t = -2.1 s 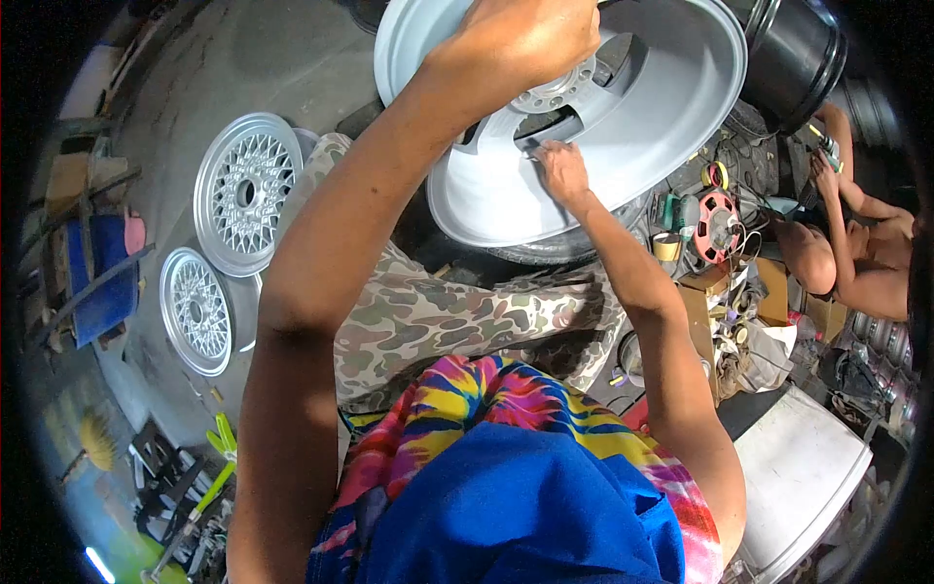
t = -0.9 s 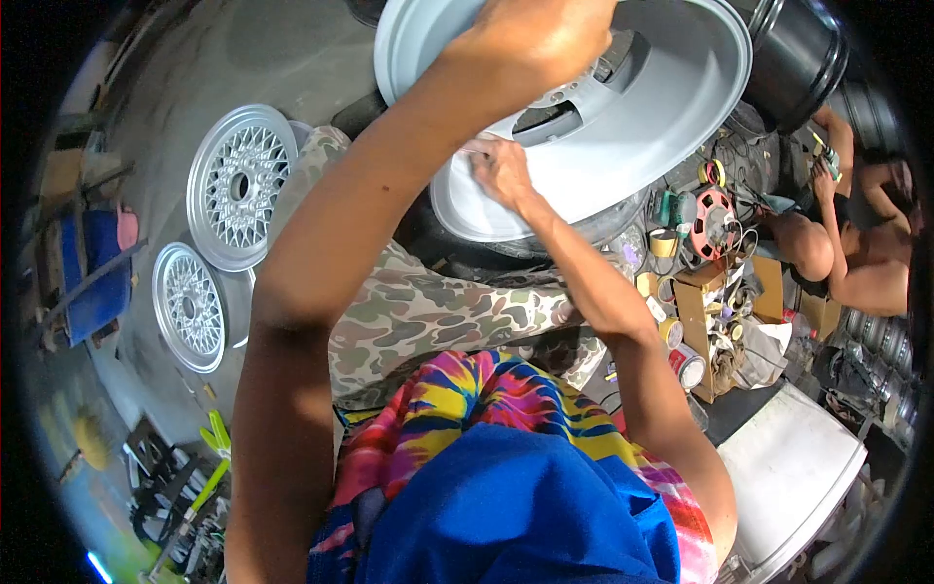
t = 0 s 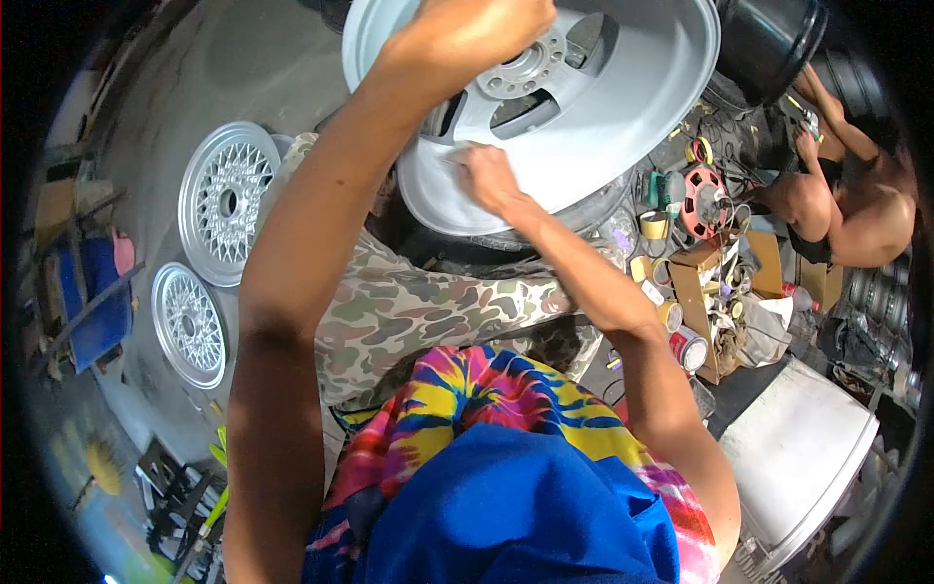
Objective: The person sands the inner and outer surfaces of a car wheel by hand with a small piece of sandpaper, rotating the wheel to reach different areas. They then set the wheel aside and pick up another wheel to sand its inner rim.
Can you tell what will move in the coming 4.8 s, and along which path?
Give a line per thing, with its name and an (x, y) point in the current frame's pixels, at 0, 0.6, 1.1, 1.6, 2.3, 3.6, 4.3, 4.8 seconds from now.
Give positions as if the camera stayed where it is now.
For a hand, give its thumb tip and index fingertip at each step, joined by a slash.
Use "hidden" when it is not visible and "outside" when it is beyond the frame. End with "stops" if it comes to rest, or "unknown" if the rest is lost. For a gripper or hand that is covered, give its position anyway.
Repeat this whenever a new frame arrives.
light gray primed wheel: (543, 91) (534, 90) (527, 90) (530, 91) (522, 93) (538, 94) (550, 100) (548, 97)
small yellowish sandpaper piece: (458, 155) (469, 156) (508, 152) (442, 174) (502, 203) (571, 2) (538, 177) (648, 101)
right hand: (463, 155)/(458, 154) (471, 156)/(467, 156) (506, 160)/(501, 160) (471, 172)/(460, 161) (519, 224)/(497, 195) outside (535, 183)/(531, 178) (658, 107)/(653, 84)

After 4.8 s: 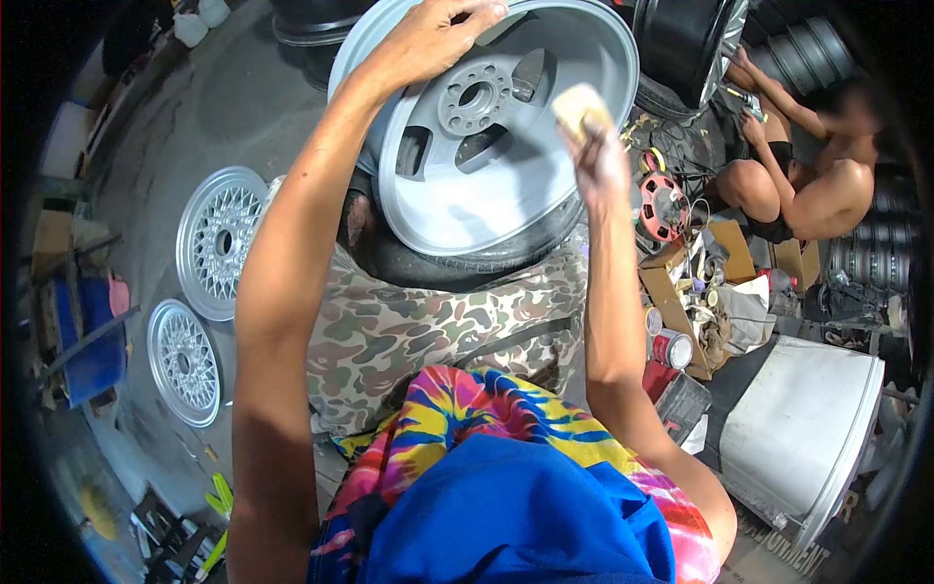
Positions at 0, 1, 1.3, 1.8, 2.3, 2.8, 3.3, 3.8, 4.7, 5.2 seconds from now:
light gray primed wheel: (486, 114) (504, 109) (495, 104) (478, 104) (470, 103) (461, 105) (457, 101) (450, 99) (461, 98) (462, 95)
small yellowish sandpaper piece: (579, 111) (510, 209) (543, 111) (532, 130) (539, 122) (500, 158) (532, 116) (519, 143) (531, 108) (513, 134)
left hand: (496, 11)/(494, 25) (459, 14)/outside (474, 30)/(488, 11) (463, 27)/(473, 6) (468, 27)/outside (458, 23)/outside (460, 21)/outside (448, 17)/outside (460, 24)/(465, 1) (460, 24)/outside
right hand: (588, 114)/(582, 97) (506, 209)/(515, 201) (535, 132)/(534, 117) (521, 151)/(523, 136) (535, 131)/(534, 129) (498, 167)/(491, 162) (537, 131)/(533, 126) (520, 153)/(517, 151) (535, 123)/(528, 118) (522, 143)/(515, 139)

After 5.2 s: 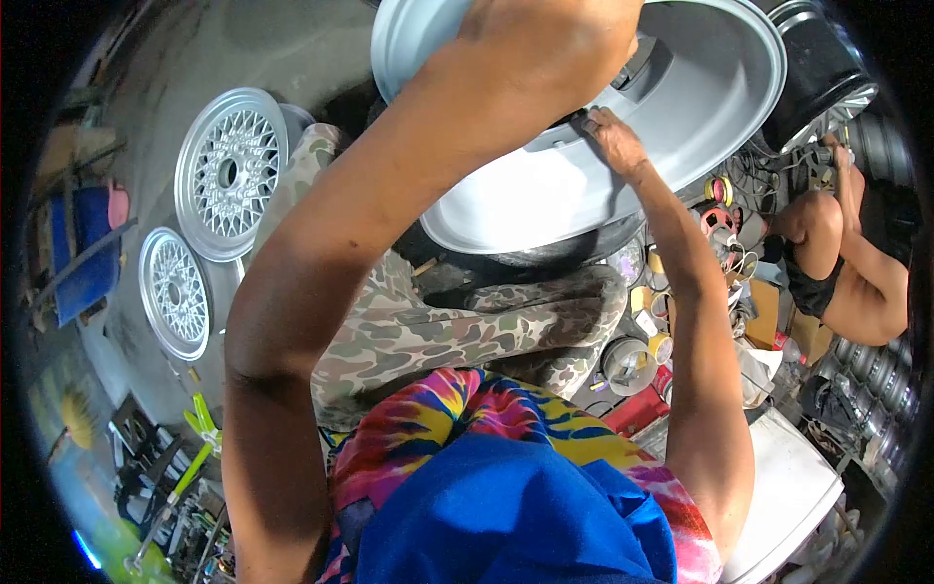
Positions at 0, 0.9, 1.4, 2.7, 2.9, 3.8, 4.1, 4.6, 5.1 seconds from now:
light gray primed wheel: (590, 111) (590, 116) (581, 122) (581, 133) (593, 130) (601, 138) (606, 116) (615, 120) (592, 102)
small yellowish sandpaper piece: (591, 118) (638, 107) (617, 131) (595, 153) (476, 178) (466, 174) (717, 65) (590, 123) (515, 100)
left hand: (623, 2)/outside (625, 2)/outside (596, 31)/(613, 9) (627, 40)/outside (634, 28)/outside (649, 23)/outside (686, 17)/outside outside outside
right hand: (598, 132)/(591, 124) (634, 117)/(631, 103) (616, 140)/(608, 128) (580, 166)/(570, 153) (459, 169)/(451, 154) (475, 182)/(460, 165) (744, 93)/(746, 59) (600, 133)/(583, 109) (449, 99)/(480, 74)

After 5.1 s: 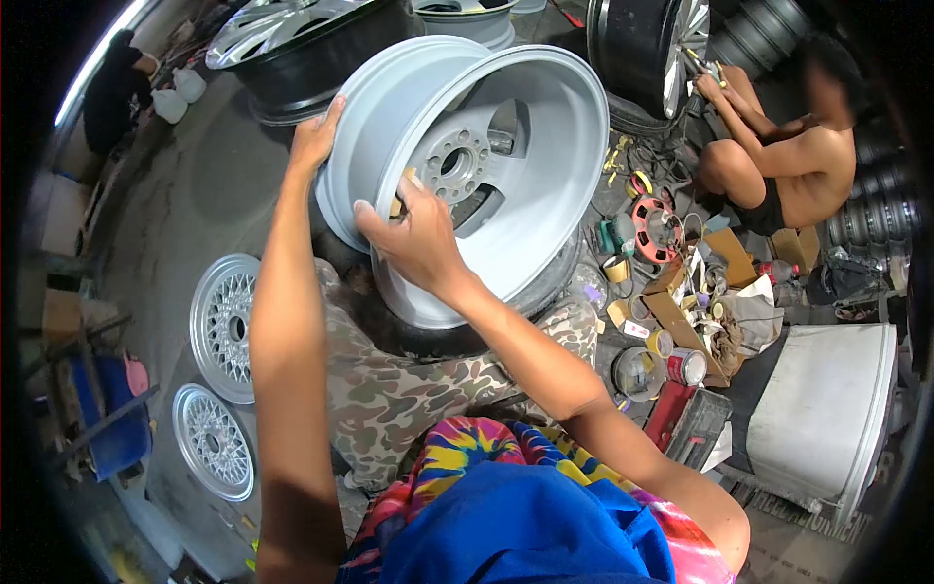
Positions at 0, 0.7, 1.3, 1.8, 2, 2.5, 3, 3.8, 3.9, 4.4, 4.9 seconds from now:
light gray primed wheel: (464, 175) (478, 196) (503, 203) (515, 198) (482, 192) (463, 180) (464, 172) (455, 188) (454, 187) (474, 188) (540, 208)
small yellowish sandpaper piece: (403, 196) (483, 260) (603, 282) (609, 263) (619, 126) (591, 116) (547, 109) (530, 309) (562, 283) (587, 299) (570, 341)
left hand: (342, 95)/(338, 117) (344, 125)/(341, 143) (399, 181)/(419, 187) (393, 153)/(391, 175) (398, 99)/(371, 108) (380, 70)/(355, 78) (383, 68)/(359, 84) (365, 68)/(355, 85) (364, 68)/(361, 85) (346, 122)/(338, 118) (564, 294)/(538, 287)
right hand: (368, 209)/(381, 190) (459, 303)/(449, 261) (583, 296)/(587, 264) (601, 268)/(596, 251) (612, 134)/(614, 120) (584, 144)/(593, 122) (548, 116)/(543, 102) (528, 315)/(521, 320) (574, 277)/(556, 277) (592, 305)/(576, 299) (575, 346)/(564, 344)

